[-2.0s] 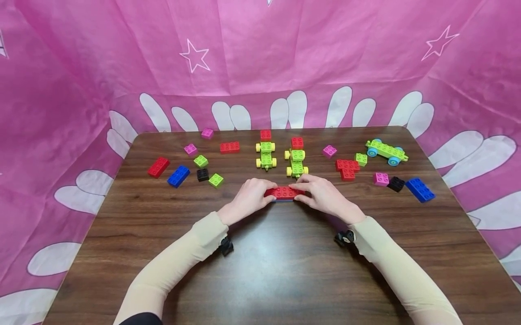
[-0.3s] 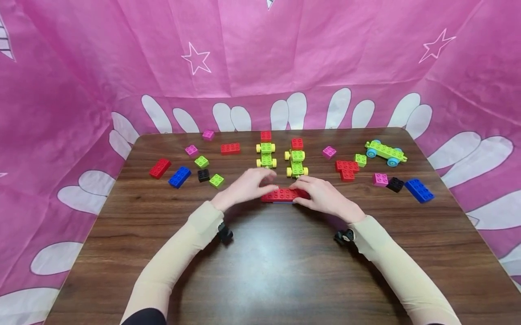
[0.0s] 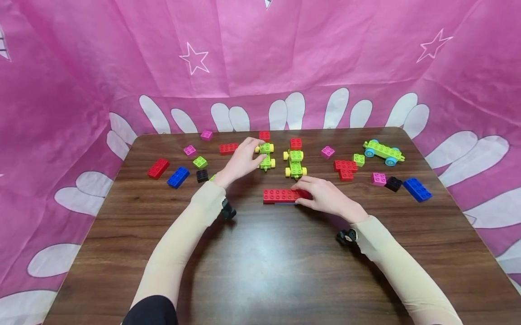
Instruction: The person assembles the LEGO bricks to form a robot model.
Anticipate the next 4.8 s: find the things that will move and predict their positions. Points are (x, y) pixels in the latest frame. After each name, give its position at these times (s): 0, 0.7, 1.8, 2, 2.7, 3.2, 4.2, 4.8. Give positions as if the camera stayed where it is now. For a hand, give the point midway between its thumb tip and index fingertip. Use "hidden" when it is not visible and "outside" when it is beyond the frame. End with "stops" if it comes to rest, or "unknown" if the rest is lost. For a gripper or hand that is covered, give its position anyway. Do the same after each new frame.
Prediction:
long red brick assembly with blue underside: (284, 196) (287, 197) (288, 197) (289, 198) (292, 193) (294, 159) (281, 141) (279, 141)
green brick car base with yellow wheels: (265, 154) (266, 157) (265, 160) (265, 160) (265, 164) stops
right hand: (299, 198) (301, 198) (301, 198) (303, 199) (307, 195) (309, 161) (295, 139) (292, 138)

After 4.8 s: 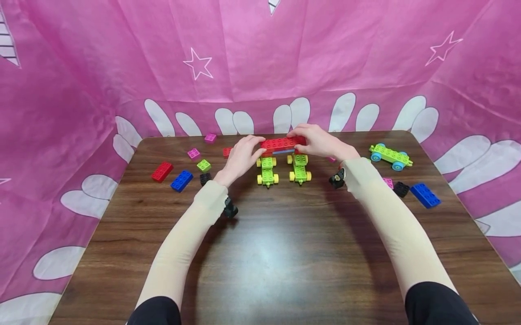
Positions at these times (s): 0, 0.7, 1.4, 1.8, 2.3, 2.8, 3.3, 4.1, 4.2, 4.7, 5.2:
long red brick assembly with blue underside: (283, 144) (283, 145) (284, 145) (285, 145) (285, 151) (285, 158) stops
green brick car base with yellow wheels: (268, 168) (267, 168) (268, 167) (269, 168) (268, 174) (269, 180) stops
green brick car base with yellow wheels: (300, 166) (297, 168) (298, 168) (299, 168) (300, 174) (302, 181) stops
left hand: (271, 144) (272, 144) (273, 143) (273, 144) (272, 149) (272, 155) stops
right hand: (297, 141) (302, 142) (307, 142) (307, 145) (308, 151) (309, 157) stops

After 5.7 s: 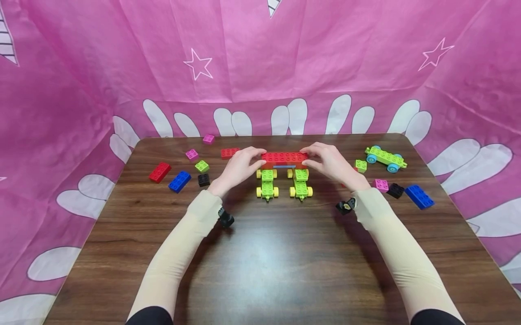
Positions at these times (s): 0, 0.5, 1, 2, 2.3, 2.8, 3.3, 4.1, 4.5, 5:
small black square brick: (204, 180) (204, 180) (204, 180) (204, 181) (202, 178) (214, 165) (233, 161) (255, 153) (259, 154) (261, 156)
left hand: (271, 158) (268, 158) (245, 165) (208, 181) (206, 178) (218, 165) (238, 161) (260, 152) (265, 154) (266, 156)

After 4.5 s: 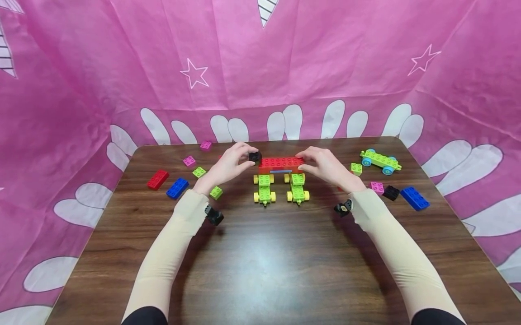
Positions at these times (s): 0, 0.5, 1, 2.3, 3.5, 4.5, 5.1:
right hand: (303, 163) (303, 163) (303, 163) (303, 162) (305, 164) (381, 173) (398, 189)

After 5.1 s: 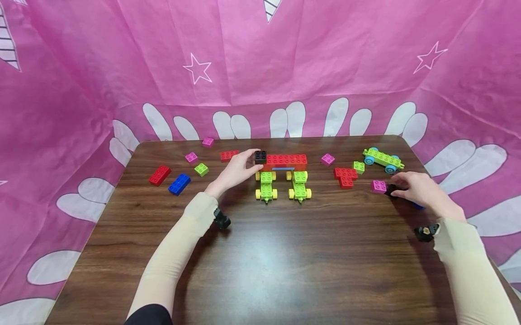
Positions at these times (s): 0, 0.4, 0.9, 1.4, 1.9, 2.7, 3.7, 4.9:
small black square brick: (392, 190) (391, 189) (386, 178) (357, 167) (334, 164) (318, 159) (308, 156) (307, 155)
right hand: (401, 188) (400, 189) (395, 177) (364, 167) (341, 164) (323, 159) (315, 155) (314, 154)

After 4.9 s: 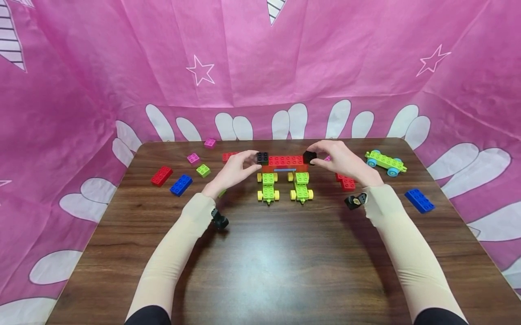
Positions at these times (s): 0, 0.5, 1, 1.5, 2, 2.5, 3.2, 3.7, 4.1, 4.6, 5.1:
left hand: (265, 160) (265, 160) (265, 159) (265, 159) (265, 159) (265, 160) (265, 159) (265, 160) (259, 163) (232, 185) (223, 191)

